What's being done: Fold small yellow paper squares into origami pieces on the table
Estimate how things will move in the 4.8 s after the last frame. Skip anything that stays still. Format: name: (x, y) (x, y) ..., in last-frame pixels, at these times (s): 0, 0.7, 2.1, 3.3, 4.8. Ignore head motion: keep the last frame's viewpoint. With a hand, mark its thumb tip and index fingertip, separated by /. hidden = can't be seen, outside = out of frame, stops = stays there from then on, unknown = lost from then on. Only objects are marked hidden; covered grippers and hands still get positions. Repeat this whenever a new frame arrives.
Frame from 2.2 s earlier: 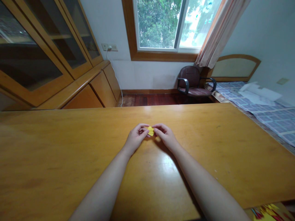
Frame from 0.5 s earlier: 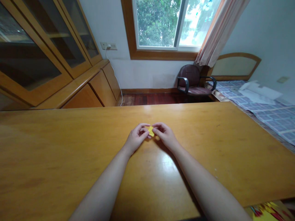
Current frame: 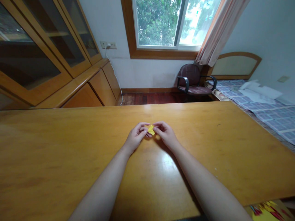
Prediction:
left hand: (148, 131)/(149, 125) (149, 131)/(149, 125) (149, 131)/(149, 126) (149, 131)/(149, 125) (150, 131)/(152, 134)

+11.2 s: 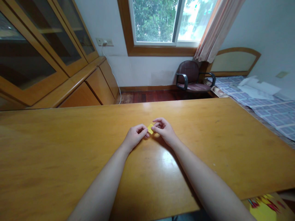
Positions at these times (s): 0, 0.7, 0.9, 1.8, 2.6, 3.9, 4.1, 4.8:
right hand: (152, 128)/(154, 122) (150, 131)/(151, 124) (149, 132)/(150, 124) (151, 127)/(152, 126) (151, 129)/(153, 131) stops

